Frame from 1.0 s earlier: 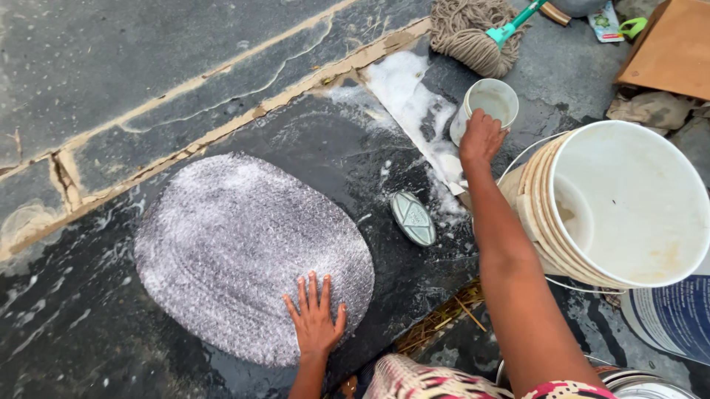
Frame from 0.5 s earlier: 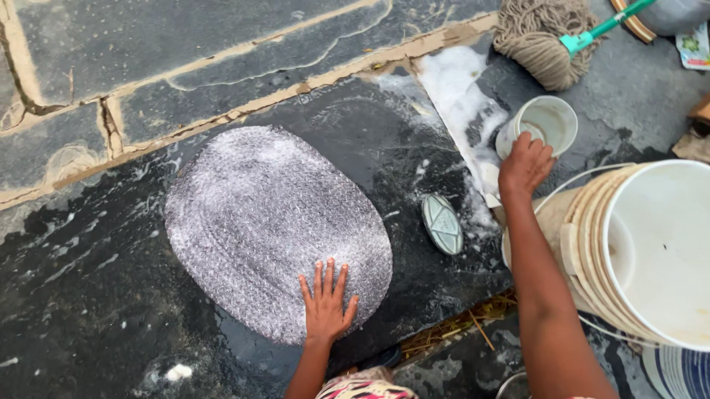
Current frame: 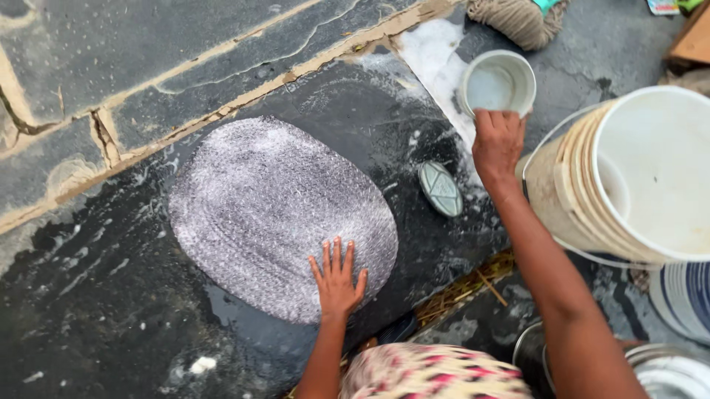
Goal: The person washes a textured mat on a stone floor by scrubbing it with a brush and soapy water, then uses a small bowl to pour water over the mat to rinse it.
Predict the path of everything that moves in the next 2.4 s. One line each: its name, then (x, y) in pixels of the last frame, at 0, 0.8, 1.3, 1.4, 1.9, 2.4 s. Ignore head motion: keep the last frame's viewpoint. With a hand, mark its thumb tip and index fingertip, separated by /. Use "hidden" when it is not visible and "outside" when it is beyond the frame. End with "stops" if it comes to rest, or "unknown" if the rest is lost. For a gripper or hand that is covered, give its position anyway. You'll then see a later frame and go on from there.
small white plastic tub: (497, 86) (536, 280) (569, 301) (541, 297) outside outside
left hand: (363, 269)/(350, 241) (355, 301)/(340, 236) (358, 296)/(343, 234) (357, 296)/(342, 234) (354, 298)/(335, 234) (348, 302)/(329, 240)
right hand: (483, 122)/(479, 113) (509, 319)/(505, 303) (548, 349)/(534, 328) (529, 342)/(514, 323) outside outside

